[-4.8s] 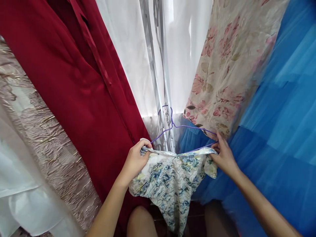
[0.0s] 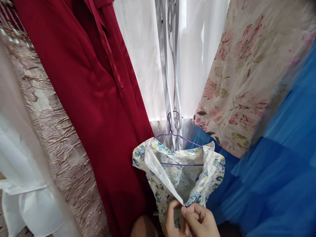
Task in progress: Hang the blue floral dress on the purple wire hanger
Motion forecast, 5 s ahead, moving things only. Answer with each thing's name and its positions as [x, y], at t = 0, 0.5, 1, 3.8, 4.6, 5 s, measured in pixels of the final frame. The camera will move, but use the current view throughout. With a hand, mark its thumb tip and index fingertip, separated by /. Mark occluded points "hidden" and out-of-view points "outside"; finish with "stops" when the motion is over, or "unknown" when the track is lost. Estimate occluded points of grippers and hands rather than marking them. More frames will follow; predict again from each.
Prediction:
blue floral dress: [178, 181] [174, 180] [175, 181] [217, 217] [184, 195] [181, 182]
left hand: [183, 209]/[182, 205] [194, 212]/[191, 220] [177, 203]/[179, 201] [198, 236]/[198, 223] [139, 187]/[138, 190] [138, 135]/[139, 134]
right hand: [183, 205]/[188, 223] [181, 161]/[184, 175] [176, 149]/[177, 158] [229, 205]/[231, 200] [193, 146]/[193, 149] [193, 146]/[192, 147]

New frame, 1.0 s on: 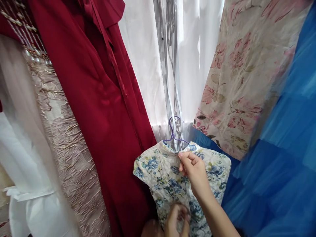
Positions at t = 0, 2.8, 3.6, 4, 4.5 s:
blue floral dress: [179, 184] [222, 219] [189, 198] [184, 185] [187, 190]
left hand: [182, 207]/[183, 206] outside/[203, 227] [143, 192]/[143, 194] [142, 140]/[143, 139] [146, 150]/[148, 149]
right hand: [179, 152]/[180, 161] [232, 206]/[235, 202] [195, 149]/[195, 152] [194, 149]/[193, 150] [208, 148]/[208, 157]

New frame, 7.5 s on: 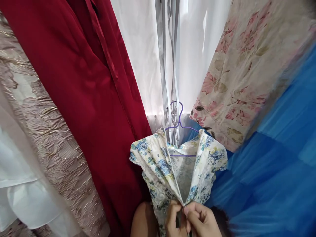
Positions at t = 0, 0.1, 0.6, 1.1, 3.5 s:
blue floral dress: [177, 179] [177, 179] [175, 178] [178, 186] [211, 187]
left hand: [183, 211]/[187, 220] [184, 212]/[187, 221] [183, 224]/[187, 217] [177, 139]/[181, 140] [187, 200]/[186, 192]
right hand: [184, 206]/[187, 222] [187, 197]/[190, 215] [181, 138]/[180, 144] [182, 145]/[184, 154] [217, 127]/[213, 132]

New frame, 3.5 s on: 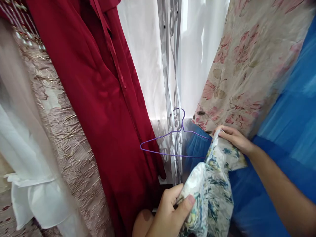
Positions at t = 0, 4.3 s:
blue floral dress: [213, 188] [172, 187]
left hand: [191, 199]/[190, 192] [151, 212]/[152, 210]
right hand: [218, 131]/[214, 136] [182, 205]/[186, 215]

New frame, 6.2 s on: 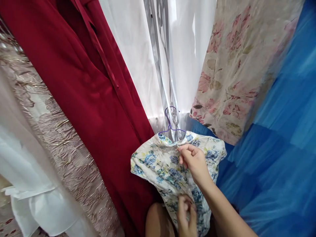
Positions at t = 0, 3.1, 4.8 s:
blue floral dress: [177, 176] [208, 188] [186, 177]
left hand: [193, 204]/[191, 200] [185, 201]/[184, 196] [145, 144]/[147, 142]
right hand: [180, 148]/[178, 152] [210, 144]/[206, 140] [215, 133]/[200, 137]

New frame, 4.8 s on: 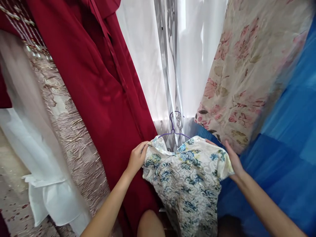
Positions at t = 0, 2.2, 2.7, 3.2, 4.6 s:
blue floral dress: [187, 183] hidden [179, 183] [177, 184] [182, 180]

